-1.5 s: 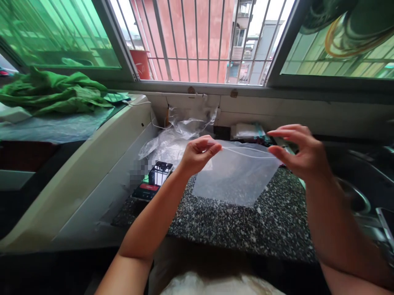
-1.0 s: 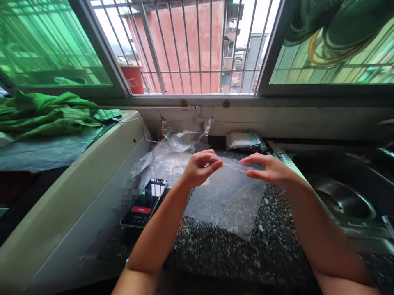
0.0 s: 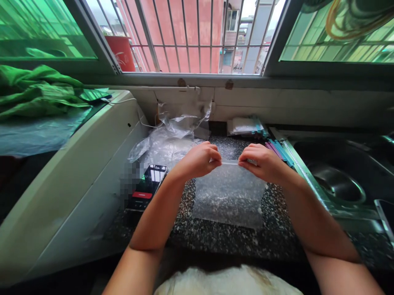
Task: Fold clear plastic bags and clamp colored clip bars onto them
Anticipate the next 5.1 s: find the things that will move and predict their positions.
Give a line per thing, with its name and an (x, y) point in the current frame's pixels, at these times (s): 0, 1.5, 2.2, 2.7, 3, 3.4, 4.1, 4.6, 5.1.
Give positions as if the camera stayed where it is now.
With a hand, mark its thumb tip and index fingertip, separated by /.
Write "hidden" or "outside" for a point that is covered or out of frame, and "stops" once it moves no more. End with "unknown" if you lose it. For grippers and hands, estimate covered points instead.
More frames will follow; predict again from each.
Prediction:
small clear zip bag: (229, 193) (224, 185) (222, 186) (226, 177) (226, 147) (226, 150) (230, 169) (225, 203) (223, 227)
left hand: (221, 161)/(218, 168) (220, 158)/(220, 163) (224, 158)/(224, 160) (219, 146)/(219, 150) (200, 129)/(198, 132) (195, 134)/(193, 138) (200, 175)/(198, 177) (187, 201)/(193, 202) (186, 226)/(192, 222)
right hand: (238, 162)/(241, 167) (246, 155)/(249, 159) (243, 155)/(245, 158) (240, 156)/(243, 154) (254, 156)/(255, 154) (248, 161)/(250, 162) (256, 169)/(258, 170) (258, 199)/(254, 200) (257, 219)/(250, 219)

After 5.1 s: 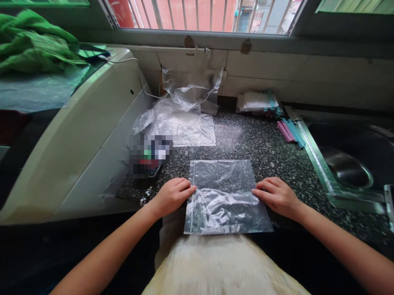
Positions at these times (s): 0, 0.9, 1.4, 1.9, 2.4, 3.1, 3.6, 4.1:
small clear zip bag: (225, 197) (223, 174) (220, 175) (217, 176) (219, 178) (228, 177) (241, 187) (233, 193)
left hand: (190, 192)/(196, 190) (191, 183)/(190, 192) (190, 182)/(188, 191) (189, 187)/(192, 185) (191, 199)/(196, 194) (203, 143)/(204, 147) (231, 151)/(227, 154) (223, 152)/(218, 158)
right hand: (260, 193)/(252, 192) (251, 178)/(258, 189) (249, 176)/(256, 181) (250, 186)/(244, 185) (251, 181)/(248, 183) (268, 180)/(271, 188) (235, 150)/(238, 156) (238, 149)/(240, 154)

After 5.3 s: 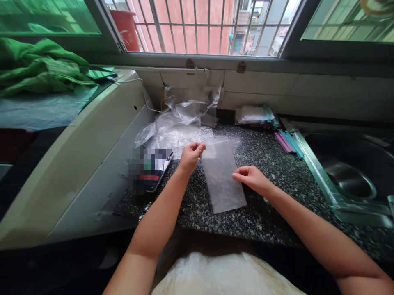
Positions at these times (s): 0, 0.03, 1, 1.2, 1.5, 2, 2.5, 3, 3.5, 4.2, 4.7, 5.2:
small clear zip bag: (223, 176) (223, 177) (218, 187) (221, 200) (223, 196) (223, 191) (222, 190) (220, 187) (217, 187) (216, 185) (219, 190) (220, 194)
teal clip bar: hidden hidden hidden hidden hidden hidden hidden hidden (293, 144) (247, 142) (228, 160) (227, 163)
left hand: (208, 144)/(203, 149) (207, 143)/(203, 149) (211, 148)/(205, 154) (223, 157)/(216, 163) (226, 159)/(220, 166) (228, 162)/(224, 168) (227, 161)/(225, 167) (225, 160)/(224, 166) (222, 158)/(219, 163) (220, 158)/(221, 160) (220, 163)/(223, 165) (221, 155)/(223, 166)
right hand: (231, 175)/(238, 181) (231, 175)/(238, 182) (237, 174)/(235, 177) (239, 168)/(240, 172) (242, 165)/(246, 170) (243, 162)/(246, 168) (242, 162)/(244, 167) (295, 145)/(295, 146) (296, 154)/(301, 157) (261, 158)/(263, 161) (248, 168)/(246, 171) (246, 169)/(245, 170)

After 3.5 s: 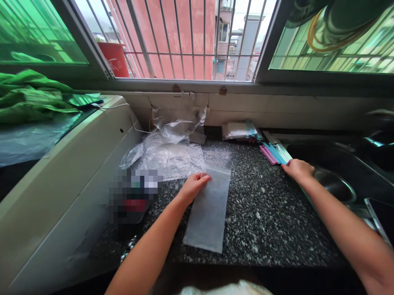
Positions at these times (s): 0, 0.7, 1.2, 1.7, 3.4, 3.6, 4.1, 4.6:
small clear zip bag: (209, 209) (208, 207) (211, 212) (212, 217) (213, 216) (212, 215) (210, 213) (208, 211)
teal clip bar: (277, 156) (234, 159) (218, 178) (217, 182) (223, 180) (227, 180) (238, 181) (237, 182)
right hand: (282, 165)/(287, 168) (248, 174)/(251, 177) (237, 186)/(236, 188) (236, 186)/(236, 187) (242, 183)/(240, 182) (243, 181)/(241, 180) (244, 182)/(244, 180) (238, 184)/(239, 181)

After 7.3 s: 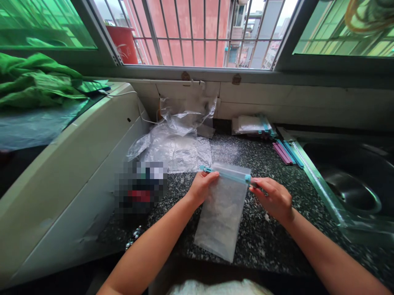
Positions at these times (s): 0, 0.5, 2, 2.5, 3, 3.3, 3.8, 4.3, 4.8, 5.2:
small clear zip bag: (223, 211) (225, 212) (224, 214) (225, 214) (238, 196) (231, 207) (215, 194) (216, 208) (233, 168) (247, 121)
teal clip bar: (233, 176) (228, 178) (231, 178) (232, 178) (245, 163) (236, 172) (211, 162) (221, 171) (244, 145) (268, 116)
left hand: (221, 173)/(213, 180) (225, 175)/(215, 185) (223, 175)/(219, 179) (224, 173)/(218, 179) (233, 202)/(223, 209) (231, 196)/(228, 195) (206, 163)/(203, 169) (217, 170)/(210, 176) (237, 166)/(234, 166) (231, 124)/(224, 117)
right hand: (253, 188)/(251, 182) (252, 186)/(244, 180) (248, 183)/(249, 187) (247, 185)/(249, 187) (261, 172)/(261, 173) (251, 180)/(249, 179) (229, 201)/(231, 205) (244, 184)/(244, 175) (261, 158)/(262, 157) (269, 128)/(273, 131)

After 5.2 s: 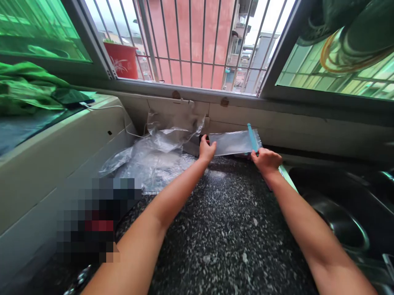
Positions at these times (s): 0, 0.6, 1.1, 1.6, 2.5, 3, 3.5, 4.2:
teal clip bar: (253, 139) (249, 145) stops
large crumpled clear plastic bag: (175, 131) (175, 131) (175, 131) (171, 133) (207, 271) outside (214, 279) (209, 291)
left hand: (216, 144)/(211, 137) (222, 157)/(218, 150) (174, 135)/(175, 134) (159, 134)/(161, 135) outside outside (133, 276)/(145, 267) outside
right hand: (254, 151)/(258, 154) (246, 149)/(252, 156) (205, 153)/(209, 155) (182, 131)/(181, 131) outside (280, 275)/(281, 270) (323, 280)/(305, 257) (290, 232)/(290, 227)

